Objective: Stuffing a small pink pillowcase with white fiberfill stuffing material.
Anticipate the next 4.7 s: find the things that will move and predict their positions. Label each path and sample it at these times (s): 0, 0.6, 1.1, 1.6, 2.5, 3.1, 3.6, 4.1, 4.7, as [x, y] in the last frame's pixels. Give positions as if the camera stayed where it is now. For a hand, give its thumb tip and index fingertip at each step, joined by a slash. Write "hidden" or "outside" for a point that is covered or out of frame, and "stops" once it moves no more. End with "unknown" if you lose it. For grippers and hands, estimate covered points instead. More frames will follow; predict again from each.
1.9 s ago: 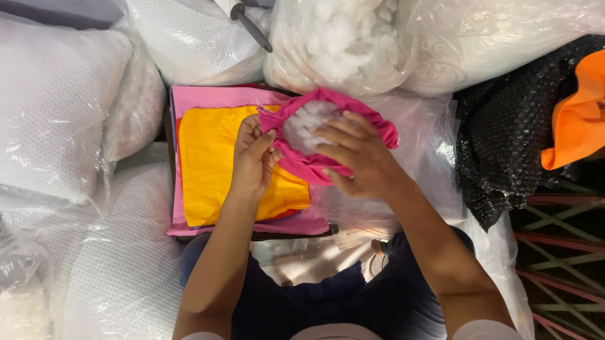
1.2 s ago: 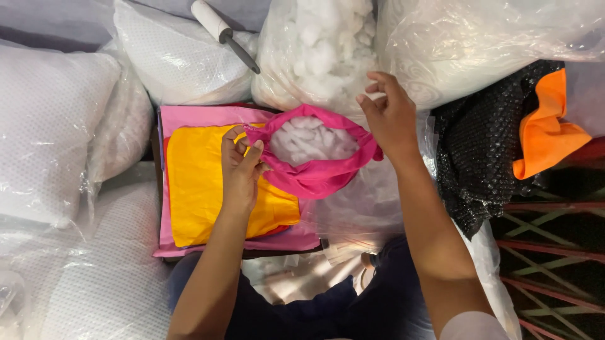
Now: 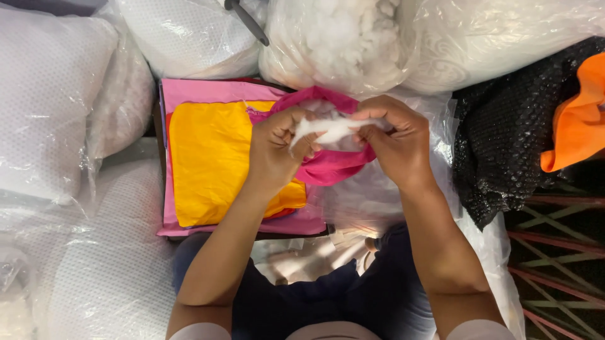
small bright pink pillowcase: [323, 146] [323, 146] [311, 141] [315, 137] [323, 134] [320, 136] stops
small tuft of white fiberfill: [329, 128] [291, 112] [291, 116] [289, 114] [295, 110] hidden hidden hidden hidden
left hand: [322, 132]/[317, 126] [293, 114]/[285, 111] [285, 125]/[288, 112] [281, 122]/[290, 110] [295, 119]/[291, 103] [277, 107]/[253, 82] [267, 120]/[263, 105] [263, 124]/[259, 108] [265, 127]/[250, 104]
right hand: [355, 125]/[356, 117] [351, 121]/[346, 100] [338, 121]/[338, 128] [313, 155]/[318, 127] [377, 113]/[366, 96] [379, 121]/[374, 112] [322, 158]/[326, 133] [303, 167]/[304, 124] [358, 119]/[375, 97]

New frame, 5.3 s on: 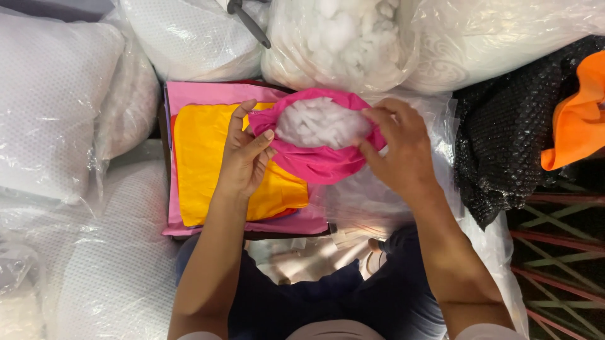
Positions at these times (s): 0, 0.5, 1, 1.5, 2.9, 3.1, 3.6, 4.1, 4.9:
small bright pink pillowcase: [320, 135] [323, 130] [322, 131] [325, 138] [326, 147] stops
clump of white fiberfill: hidden hidden hidden hidden [387, 22] [383, 6] outside [306, 115] [296, 115]
left hand: [271, 136]/[253, 105] [288, 144]/[268, 109] [282, 146]/[267, 113] [278, 135]/[263, 111] [264, 116]/[259, 97] [261, 115]/[258, 94] [255, 106]/[250, 88] [321, 144]/[311, 110] [289, 130]/[271, 126]
right hand: [355, 138]/[362, 111] [306, 170]/[296, 141] [304, 170]/[299, 145] [350, 130]/[355, 111] [383, 37]/[398, 41] [397, 5]/outside outside [319, 136]/[324, 119] [348, 117]/[358, 120]

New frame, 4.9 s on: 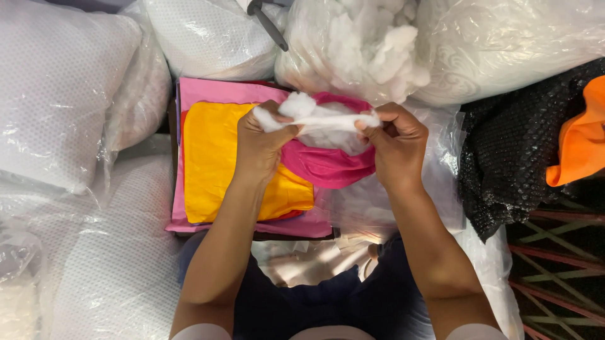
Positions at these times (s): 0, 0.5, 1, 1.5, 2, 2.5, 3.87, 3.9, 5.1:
small bright pink pillowcase: [331, 149] [331, 149] [331, 149] [331, 149] [327, 141] [322, 145] [339, 134] [339, 134] [353, 142]
clump of white fiberfill: [310, 115] [320, 119] [236, 93] [266, 124] [261, 124] [263, 125] [271, 124] [271, 124] [330, 139]
left hand: [301, 130]/[285, 124] [327, 139]/[317, 131] [250, 94]/[243, 100] [280, 122]/[278, 127] [279, 118]/[276, 123] [280, 118]/[275, 121] [295, 137]/[282, 115] [295, 137]/[282, 115] [320, 147]/[313, 124]
right hand: [359, 120]/[369, 124] [339, 133]/[342, 131] [434, 91]/[438, 99] [319, 139]/[308, 127] [298, 174]/[302, 147] [352, 138]/[347, 122] [309, 172]/[314, 142] [309, 172]/[314, 143] [358, 147]/[368, 141]

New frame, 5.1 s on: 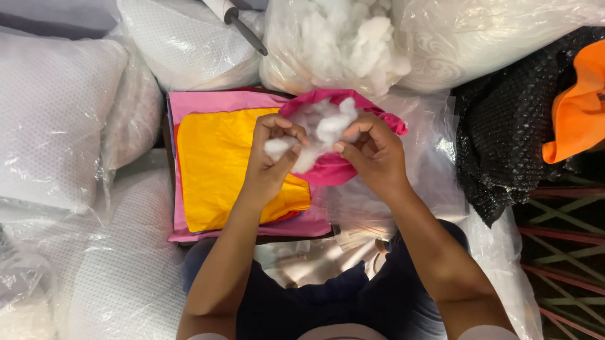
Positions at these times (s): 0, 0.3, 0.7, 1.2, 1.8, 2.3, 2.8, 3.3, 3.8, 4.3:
small bright pink pillowcase: [333, 138] [326, 136] [318, 135] [322, 134] [320, 131] [319, 132] [327, 138] [323, 138] [323, 143] [323, 143]
clump of white fiberfill: [308, 138] [289, 168] [312, 186] [302, 180] [291, 169] [291, 172] [289, 172] [251, 151] [313, 135] [323, 141]
left hand: [298, 147]/[288, 125] [292, 172]/[309, 154] [311, 174]/[316, 160] [301, 169]/[308, 157] [292, 167]/[291, 142] [290, 165]/[297, 155] [295, 164]/[298, 157] [243, 143]/[247, 122] [308, 140]/[314, 125] [315, 134]/[321, 131]
right hand: [339, 143]/[348, 135] [387, 108]/[409, 98] [363, 118]/[368, 104] [323, 151]/[315, 144] [309, 171]/[308, 136] [306, 181]/[300, 141] [391, 123]/[392, 109] [396, 112]/[411, 92] [347, 132]/[351, 131] [354, 132]/[356, 133]

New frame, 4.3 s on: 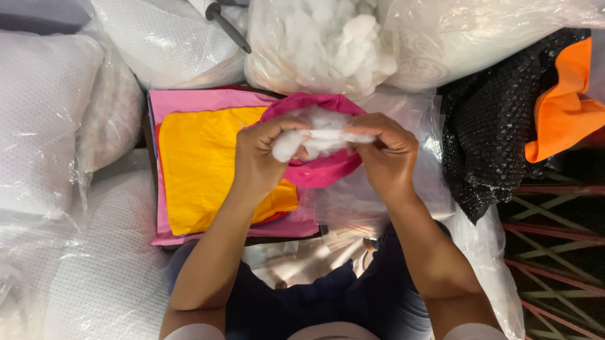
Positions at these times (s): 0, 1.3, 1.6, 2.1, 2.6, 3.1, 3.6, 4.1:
clump of white fiberfill: [314, 141] [284, 153] hidden hidden hidden hidden hidden hidden
left hand: [305, 135]/[312, 132] [281, 142]/[271, 117] [287, 141]/[273, 113] [302, 153]/[276, 105] [306, 144]/[307, 112] [335, 170]/[332, 128] [347, 179]/[344, 130] [272, 135]/[266, 135]
right hand: [345, 132]/[347, 133] [291, 168]/[282, 146] [293, 164]/[282, 147] [311, 146]/[311, 142] [325, 141]/[311, 135] [359, 128]/[366, 113] [370, 125]/[372, 115] [333, 144]/[329, 136]

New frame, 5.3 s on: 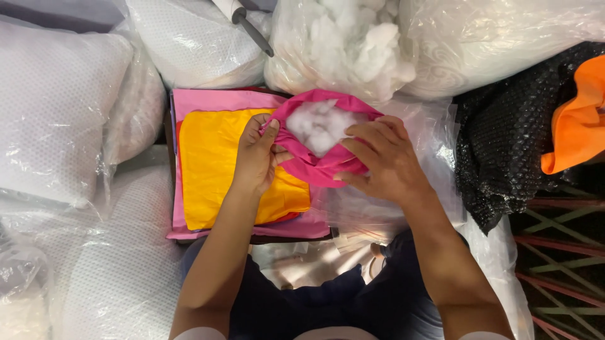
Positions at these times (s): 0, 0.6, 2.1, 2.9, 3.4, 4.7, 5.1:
small bright pink pillowcase: [321, 138] [330, 139] [330, 141] [332, 147] [330, 144] [319, 143] [324, 143]
left hand: [273, 123]/[273, 122] [276, 124]/[274, 119] [259, 122]/[256, 114] [265, 132]/[269, 123] [320, 177]/[300, 113] [312, 156]/[305, 145] [319, 160]/[323, 153]
right hand: [334, 172]/[342, 141] [334, 169]/[335, 140] [394, 136]/[401, 125] [402, 136]/[399, 120] [367, 147]/[380, 115] [346, 156]/[338, 136] [388, 111]/[387, 100]

